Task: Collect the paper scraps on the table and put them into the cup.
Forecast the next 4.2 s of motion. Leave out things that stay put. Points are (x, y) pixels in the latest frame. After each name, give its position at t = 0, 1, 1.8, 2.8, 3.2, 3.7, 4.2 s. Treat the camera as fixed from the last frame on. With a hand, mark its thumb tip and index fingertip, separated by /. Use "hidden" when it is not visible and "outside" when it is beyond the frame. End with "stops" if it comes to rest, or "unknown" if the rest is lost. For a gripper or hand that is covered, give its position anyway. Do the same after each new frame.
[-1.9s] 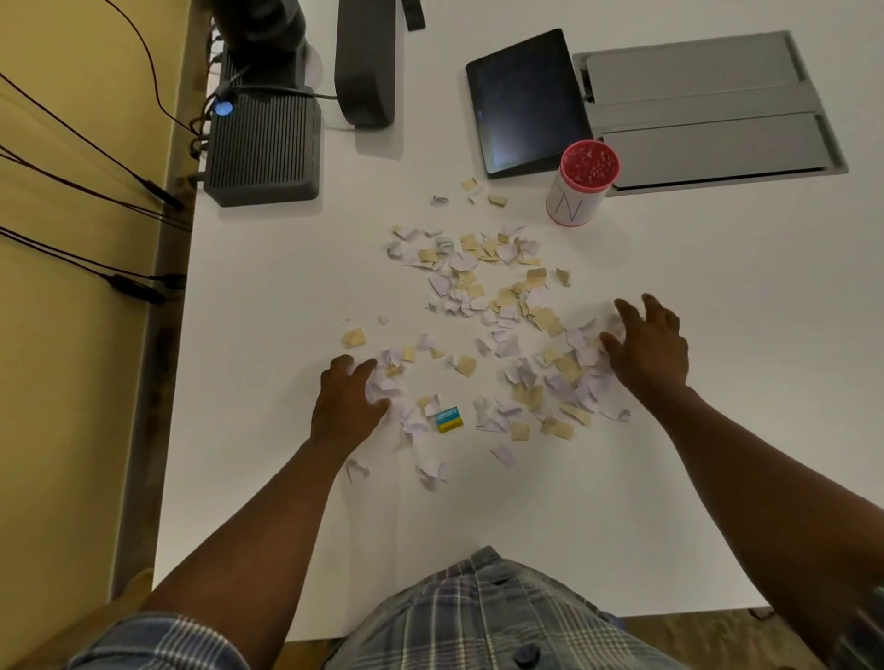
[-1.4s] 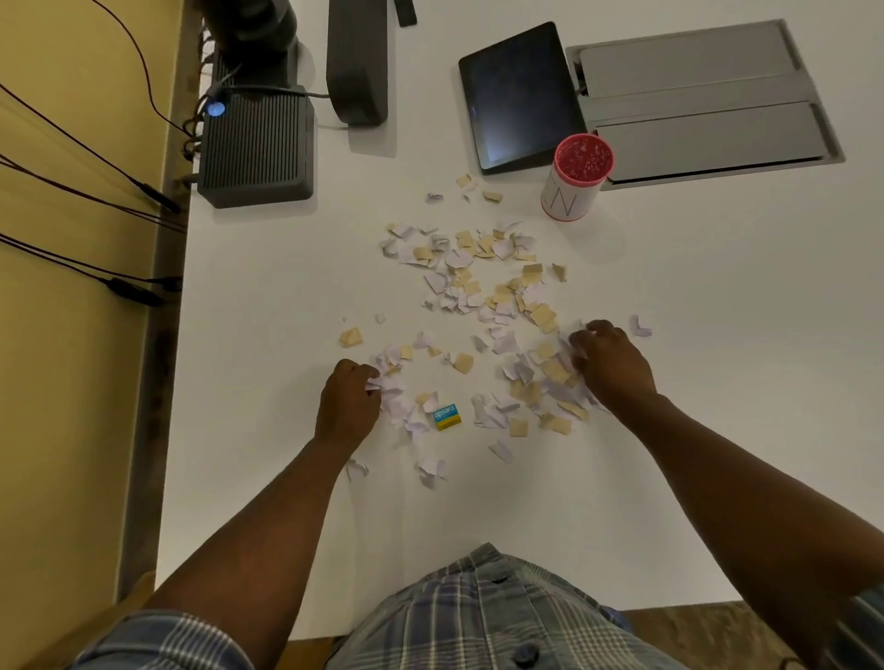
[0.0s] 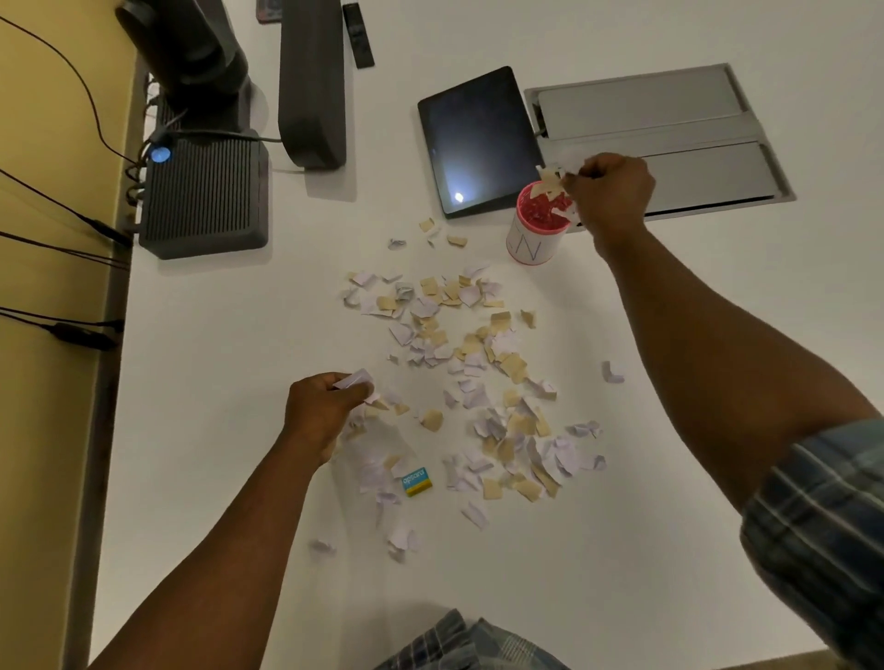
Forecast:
pile of paper scraps: (470, 380) (470, 380) (470, 380) (451, 380) (446, 373) (462, 383) (462, 383)
bunch of paper scraps: (555, 191) (541, 216) hidden hidden hidden hidden hidden
bunch of paper scraps: (356, 384) (448, 273) hidden hidden hidden hidden hidden
bunch of paper scraps: hidden hidden hidden hidden (485, 417) (516, 373) (559, 178)
bunch of paper scraps: hidden hidden hidden hidden (385, 455) (371, 425) (404, 381)
left hand: (370, 388)/(366, 383) (467, 283)/(457, 275) (561, 215)/(558, 188) (394, 434)/(359, 391) (393, 469)/(383, 431) (382, 428)/(373, 423) (414, 382)/(406, 377)
right hand: (570, 175)/(569, 183) (562, 196)/(550, 186) (605, 349)/(619, 336) (501, 412)/(522, 371) (493, 435)/(489, 419) (518, 375)/(512, 373) (565, 165)/(556, 176)

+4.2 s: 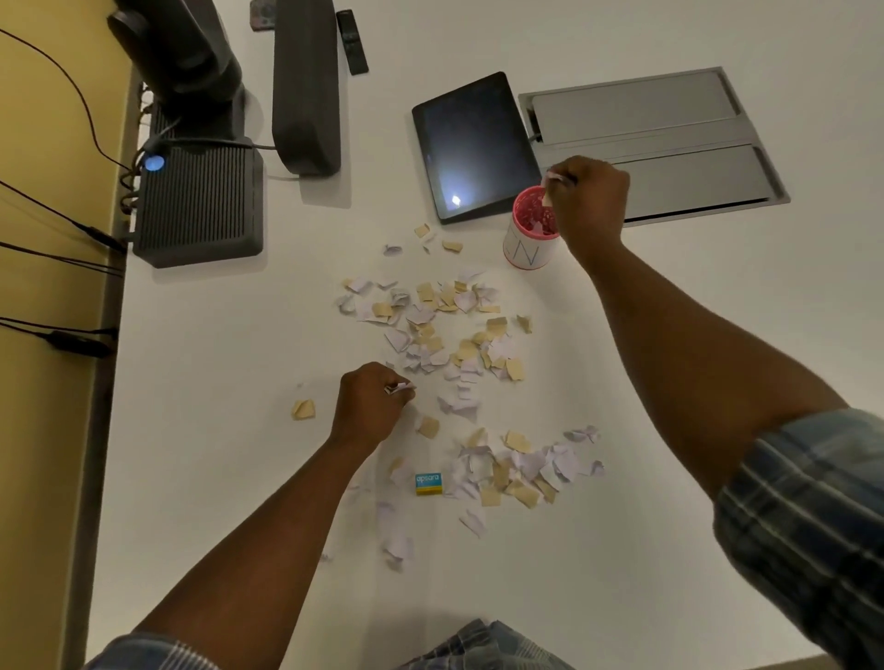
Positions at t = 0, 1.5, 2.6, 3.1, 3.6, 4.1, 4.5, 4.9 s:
pile of paper scraps: (456, 387) (456, 387) (440, 354) (435, 361) (440, 385) (470, 405) stops
bunch of paper scraps: hidden hidden hidden hidden (463, 346) (541, 200) (542, 218) hidden
bunch of paper scraps: hidden hidden hidden hidden (387, 368) (390, 362) (427, 319) (549, 209)
left hand: (410, 390)/(401, 385) (496, 218)/(493, 212) (408, 282)/(399, 260) (399, 341)/(386, 311) (381, 365)/(382, 366) (391, 363)/(389, 359) (429, 321)/(427, 319) (544, 191)/(540, 191)
right hand: (558, 171)/(549, 181) (524, 337)/(524, 323) (441, 264)/(443, 259) (451, 324)/(459, 294) (480, 341)/(462, 333) (553, 192)/(548, 186) (548, 204)/(558, 196) (572, 298)/(555, 295)

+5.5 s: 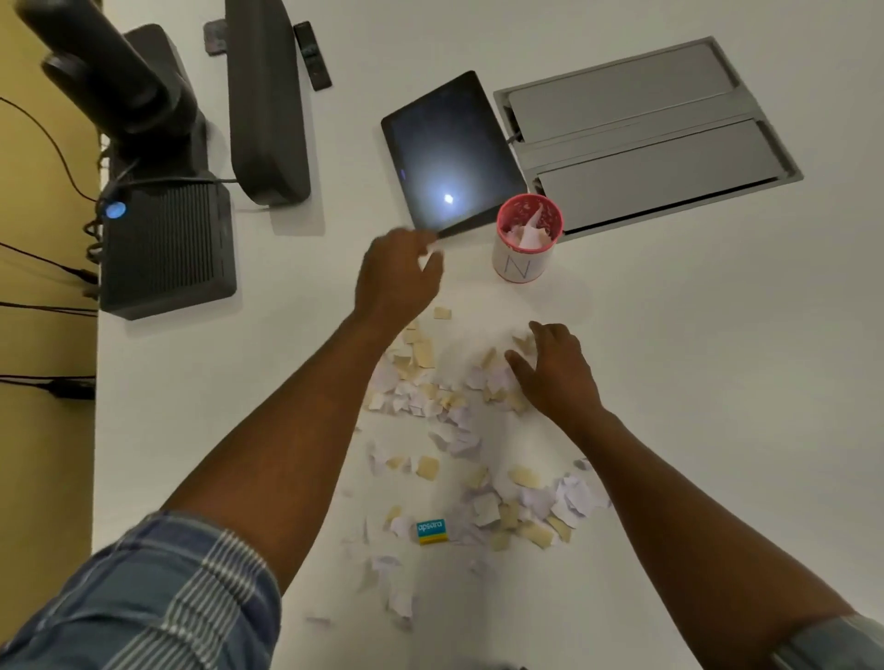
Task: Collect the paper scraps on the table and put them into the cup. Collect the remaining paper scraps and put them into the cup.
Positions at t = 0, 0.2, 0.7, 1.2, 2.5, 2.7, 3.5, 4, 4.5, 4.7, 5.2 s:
pile of paper scraps: (463, 449) (445, 450) (447, 470) (454, 473) (477, 476) (477, 476) (477, 476) (457, 459) (455, 488) (455, 497) (451, 495)
bunch of paper scraps: hidden hidden (453, 408) (469, 390) (529, 230) hidden hidden hidden hidden hidden hidden
bunch of paper scraps: hidden hidden (411, 398) (392, 410) (448, 301) (520, 221) (535, 226) hidden hidden hidden hidden
left hand: (438, 252)/(432, 246) (389, 349)/(372, 322) (414, 405)/(404, 377) (392, 409)/(391, 404) (447, 300)/(446, 300) (511, 223)/(507, 221) (513, 212)/(523, 206) (355, 361)/(357, 343) (395, 431)/(378, 400) (384, 435)/(373, 407) (352, 453)/(333, 437)
right hand: (508, 351)/(533, 322) (475, 372)/(504, 339) (469, 415)/(458, 393) (484, 388)/(475, 392) (566, 216)/(562, 211) (569, 325)/(561, 331) (548, 372)/(542, 369) (447, 334)/(450, 306) (416, 383)/(411, 362) (446, 418)/(438, 401) (453, 426)/(452, 404)

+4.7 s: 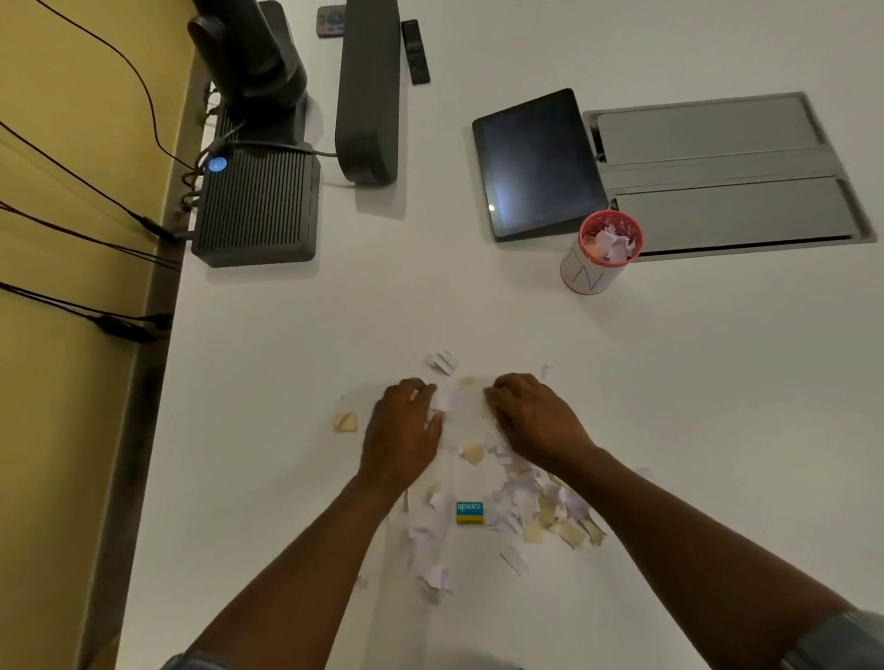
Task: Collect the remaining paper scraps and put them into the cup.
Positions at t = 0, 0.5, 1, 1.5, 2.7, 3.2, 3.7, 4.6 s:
bunch of paper scraps: hidden hidden hidden (499, 440) (611, 226) (588, 242) (595, 241) hidden
bunch of paper scraps: hidden hidden hidden (473, 446) (462, 393) (460, 396) (471, 387) (570, 267)
left hand: (439, 413)/(430, 386) (405, 425)/(387, 408) (459, 463)/(431, 399) (476, 441)/(469, 438) (468, 394)/(459, 390) (461, 397)/(461, 392) (477, 390)/(479, 378) (575, 263)/(569, 263)
right hand: (498, 408)/(491, 391) (506, 416)/(505, 396) (521, 486)/(561, 435) (498, 466)/(499, 428) (607, 232)/(618, 218) (600, 245)/(607, 235) (607, 244)/(606, 238) (668, 290)/(651, 279)

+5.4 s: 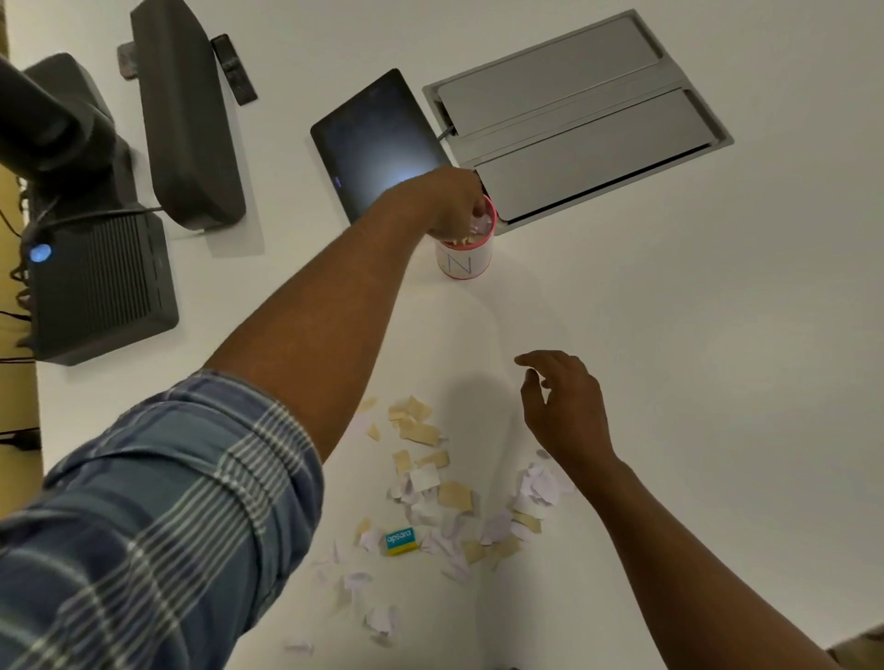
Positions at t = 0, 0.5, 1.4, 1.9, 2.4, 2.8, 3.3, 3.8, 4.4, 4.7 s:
bunch of paper scraps: hidden hidden hidden (479, 480) (458, 431) (420, 407) (402, 445) (416, 442) (450, 348) (475, 232)
bunch of paper scraps: hidden hidden hidden hidden (279, 498) (262, 570) (309, 612) (312, 566) (326, 423) (371, 328)
left hand: (468, 225)/(476, 207) (500, 245)/(475, 226) (376, 405)/(359, 366) (351, 466)/(361, 448) (282, 500)/(284, 489) (266, 577)/(265, 547) (323, 635)/(302, 601) (319, 576)/(313, 561) (338, 413)/(330, 423) (378, 323)/(372, 329)
right hand: (531, 375)/(518, 361) (523, 390)/(508, 373) (484, 525)/(502, 455) (490, 487)/(484, 476) (464, 438)/(456, 425) (430, 421)/(422, 387) (418, 462)/(408, 438) (424, 435)/(418, 434) (461, 346)/(450, 342) (489, 235)/(483, 227)

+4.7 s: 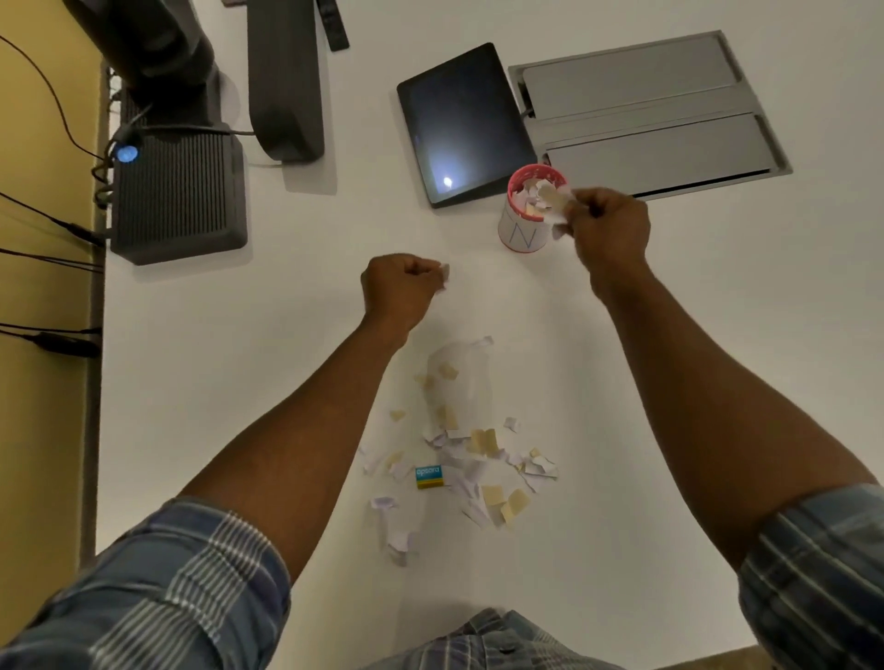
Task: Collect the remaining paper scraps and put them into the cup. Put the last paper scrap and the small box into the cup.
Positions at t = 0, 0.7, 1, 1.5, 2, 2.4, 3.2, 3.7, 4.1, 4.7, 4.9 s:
pile of paper scraps: (463, 463) (463, 463) (463, 463) (463, 463) (463, 463) (463, 463) (437, 457) (456, 468) (457, 461) (447, 447) (443, 453)
bunch of paper scraps: (554, 203) (524, 200) (525, 202) hidden hidden hidden hidden hidden hidden hidden hidden
bunch of paper scraps: (442, 273) (485, 194) (491, 185) (549, 194) (552, 198) hidden hidden hidden hidden hidden hidden
left hand: (451, 270)/(443, 275) (489, 187)/(484, 194) (495, 181)/(488, 186) (553, 180)/(539, 169) (530, 211)/(543, 182) (435, 245)/(449, 224) (395, 449)/(379, 416) (391, 511)/(348, 453) (423, 561)/(369, 472) (410, 490)/(395, 432) (412, 477)/(407, 440)
right hand: (567, 208)/(561, 200) (524, 202)/(542, 182) (532, 209)/(542, 182) (593, 171)/(581, 165) (562, 258)/(555, 245) (498, 329)/(500, 308) (429, 450)/(425, 413) (506, 441)/(531, 406) (492, 537)/(512, 438) (487, 469)/(502, 403) (475, 466)/(460, 417)

